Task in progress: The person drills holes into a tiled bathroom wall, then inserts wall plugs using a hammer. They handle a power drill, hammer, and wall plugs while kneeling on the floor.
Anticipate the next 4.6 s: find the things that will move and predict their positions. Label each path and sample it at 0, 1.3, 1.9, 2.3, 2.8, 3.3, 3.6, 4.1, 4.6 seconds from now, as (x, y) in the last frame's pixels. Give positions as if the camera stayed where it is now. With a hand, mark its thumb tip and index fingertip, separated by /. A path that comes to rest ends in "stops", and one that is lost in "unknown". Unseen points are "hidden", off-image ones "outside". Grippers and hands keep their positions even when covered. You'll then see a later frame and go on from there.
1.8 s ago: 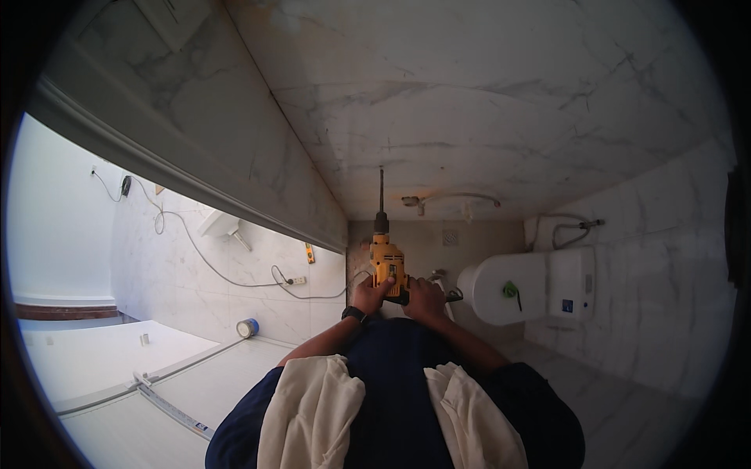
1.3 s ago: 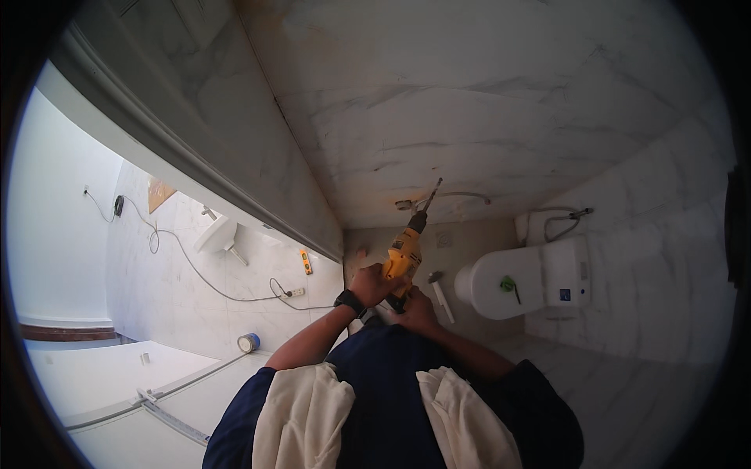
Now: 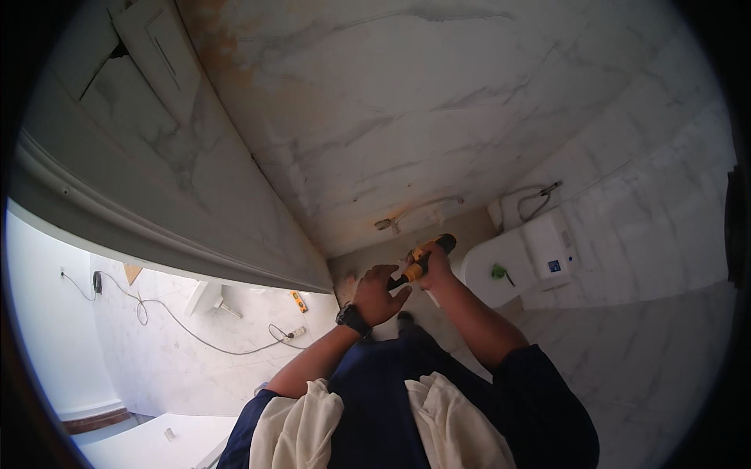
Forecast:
yellow power drill: (427, 256) (421, 204) (413, 195) (414, 190) (410, 194) (408, 194) (408, 198) (369, 211) (361, 201)
black drill power cord: (382, 308) (420, 230) (411, 221) (413, 217) (408, 217) (407, 217) (400, 233) (341, 243) (324, 233)
left hand: (406, 290)/(395, 269) (428, 268)/(419, 262) (418, 257)/(411, 251) (419, 255)/(413, 249) (416, 255)/(408, 248) (416, 256)/(409, 249) (405, 273)/(398, 267) (352, 290)/(346, 283) (338, 278)/(334, 271)
right hand: (422, 247)/(420, 250) (437, 182)/(423, 192) (427, 170)/(416, 181) (428, 168)/(417, 178) (423, 168)/(412, 181) (422, 168)/(412, 177) (422, 175)/(406, 182) (377, 181)/(369, 188) (373, 169)/(362, 172)

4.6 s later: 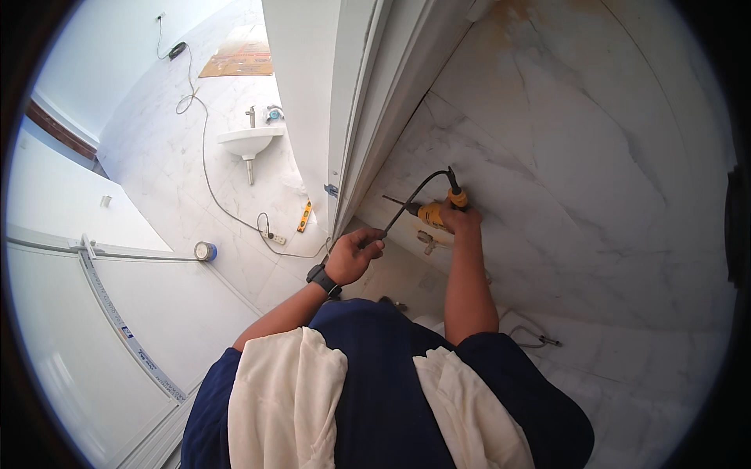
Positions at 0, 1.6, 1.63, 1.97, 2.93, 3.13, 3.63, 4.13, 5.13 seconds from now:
yellow power drill: (435, 213) (431, 210) (431, 210) (425, 211) (422, 288) (409, 290) (307, 296) (277, 318) (267, 214)
black drill power cord: (406, 204) (408, 214) (408, 214) (408, 223) (377, 346) (372, 355) (337, 338) (316, 319) (278, 279)
left hand: (381, 243)/(380, 235) (380, 259)/(379, 244) (380, 260)/(379, 245) (377, 268)/(377, 257) (324, 325)/(321, 325) (333, 328)/(328, 332) (280, 323)/(301, 320) (260, 326)/(278, 306) (250, 239)/(259, 241)
right hand: (467, 203)/(457, 196) (461, 201)/(450, 195) (461, 202)/(449, 196) (453, 203)/(440, 199) (409, 318)/(400, 305) (406, 315)/(394, 309) (346, 327)/(339, 317) (315, 335)/(312, 322) (272, 227)/(277, 231)

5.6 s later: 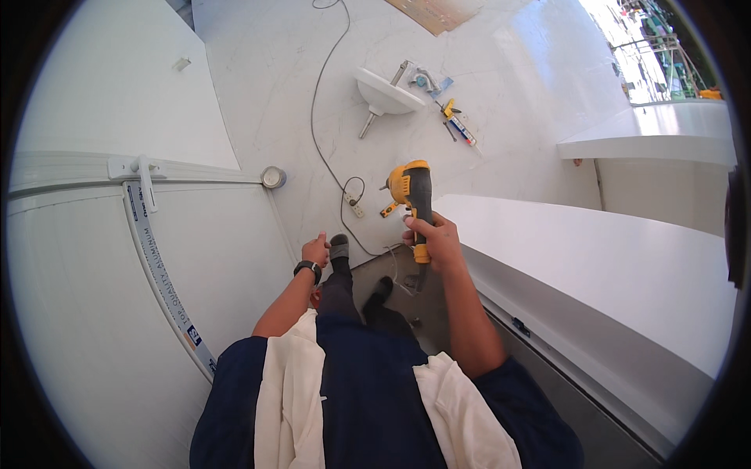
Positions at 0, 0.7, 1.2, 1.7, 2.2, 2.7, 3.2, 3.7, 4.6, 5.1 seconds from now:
yellow power drill: (410, 188) (349, 167) (383, 138) (388, 141) stops
black drill power cord: (411, 285) (361, 215) (357, 174) (364, 189) (367, 192) stops
white plastic bag: (412, 169) (412, 169) (412, 169) (412, 169) (412, 169) (417, 167) (419, 163) (390, 230) (445, 320) (417, 281)
left hand: (322, 232)/(328, 244) (300, 234)/(299, 239) (289, 209)/(288, 215) (290, 229)/(288, 235) (288, 231)/(289, 237) (300, 217)/(298, 220) (327, 208)/(325, 211) (378, 220)/(379, 198) (542, 347)/(559, 352) (430, 298)/(438, 294)
right hand: (409, 220)/(408, 224) (343, 183)/(358, 178) (369, 156)/(383, 148) (371, 158)/(384, 149) (376, 168)/(387, 153) (426, 178)/(425, 177) (422, 175)/(423, 172) (406, 247)/(407, 242) (446, 324)/(447, 320) (413, 292)/(419, 288)

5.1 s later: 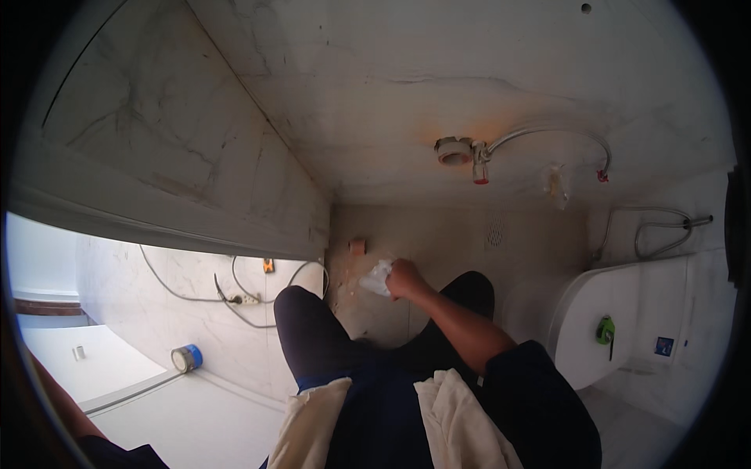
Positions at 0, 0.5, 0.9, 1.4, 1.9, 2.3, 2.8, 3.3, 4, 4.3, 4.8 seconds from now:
white plastic bag: (377, 279) (381, 284) (380, 287) (378, 279) (373, 284) (380, 279) (377, 286) (373, 281) (386, 293) stops
metal wall plug: hidden hidden hidden hidden hidden hidden hidden hidden (397, 250) (410, 262) (396, 271)
left hand: (248, 325)/(213, 309) (248, 337)/(216, 324) (244, 330)/(211, 315) (193, 301)/(151, 284) (196, 264)/(149, 240) (365, 289)/(346, 273) (347, 291)/(347, 291) (347, 300)/(348, 288) (356, 240)/(376, 240) (400, 242)/(414, 238) (394, 246)/(400, 251)
right hand: (394, 293)/(395, 280) (399, 276)/(402, 274) (388, 293)/(392, 291) (388, 269)/(388, 269) (366, 303)/(361, 301) (375, 289)/(363, 284) (380, 299)/(382, 290) (366, 283)/(367, 282) (388, 254)/(397, 249) (482, 267)/(484, 260) (466, 321)/(473, 321)

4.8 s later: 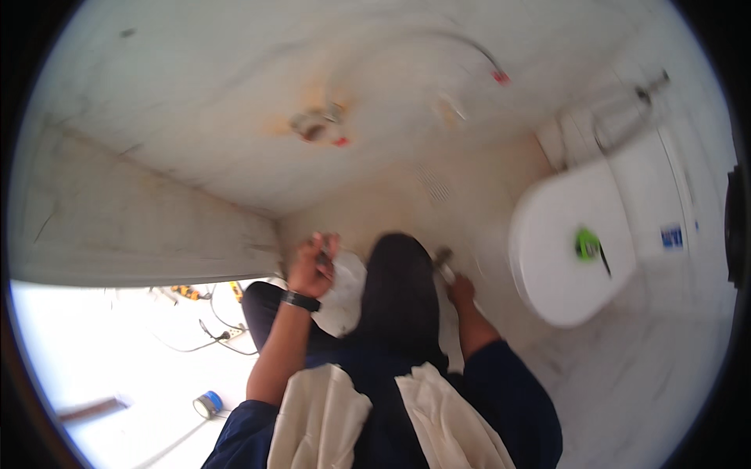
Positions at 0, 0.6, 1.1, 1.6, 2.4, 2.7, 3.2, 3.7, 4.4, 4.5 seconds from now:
white-handled hammer: (447, 270) (453, 251) (431, 204) (358, 218) (342, 239) (342, 236) (247, 136) (192, 75) (209, 68) (198, 59)
metal wall plug: (322, 258) (289, 210) (270, 197) (169, 203) (156, 24) (153, 24) stops
left hand: (314, 235)/(324, 238) (279, 192)/(298, 201) (264, 187)/(282, 179) (191, 194)/(190, 173) (162, 24)/(170, 24) (157, 26)/(168, 22) (154, 25)/(167, 22) (147, 59)/(96, 48) (155, 64)/(93, 47) (156, 64)/(95, 46)
right hand: (446, 284)/(455, 281) (451, 262)/(457, 271) (428, 229)/(423, 219) (351, 256)/(352, 232) (337, 268)/(339, 254) (337, 262)/(337, 248) (237, 172)/(258, 155) (178, 104)/(198, 88) (179, 96)/(197, 83) (181, 93)/(198, 82)

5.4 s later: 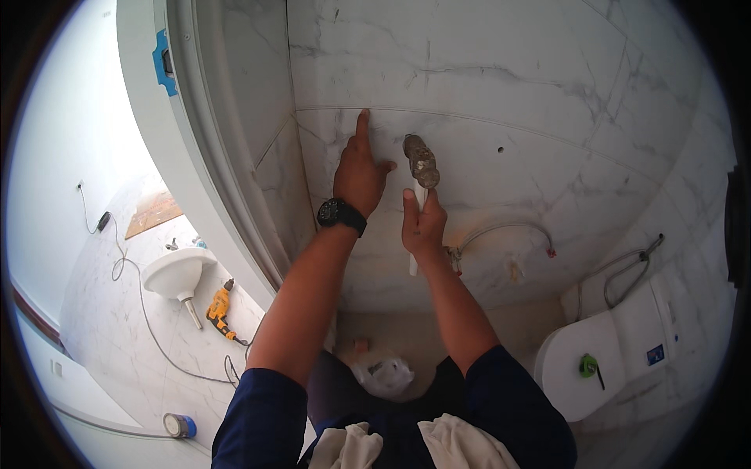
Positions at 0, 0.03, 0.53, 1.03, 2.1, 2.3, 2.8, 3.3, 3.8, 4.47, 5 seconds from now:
white-handled hammer: (421, 178) (425, 181) (438, 200) (419, 180) (420, 181) (443, 189) (422, 173) (435, 179) (427, 182) (415, 310) (428, 352)
left hand: (392, 169)/(360, 114) (391, 170)/(360, 114) (389, 170)/(359, 113) (389, 166)/(362, 110) (386, 175)/(358, 117) (388, 170)/(360, 112) (389, 169)/(362, 111) (388, 169)/(361, 112) (388, 170)/(361, 113) (382, 219)/(368, 196) (371, 316)/(371, 308)
right hand: (408, 196)/(412, 196) (409, 198)/(413, 199) (408, 198)/(413, 201) (408, 194)/(413, 195) (405, 198)/(413, 202) (412, 191)/(418, 195) (409, 188)/(414, 194) (413, 191)/(420, 200) (409, 197)/(417, 203) (404, 312)/(406, 322) (418, 329)/(421, 336)

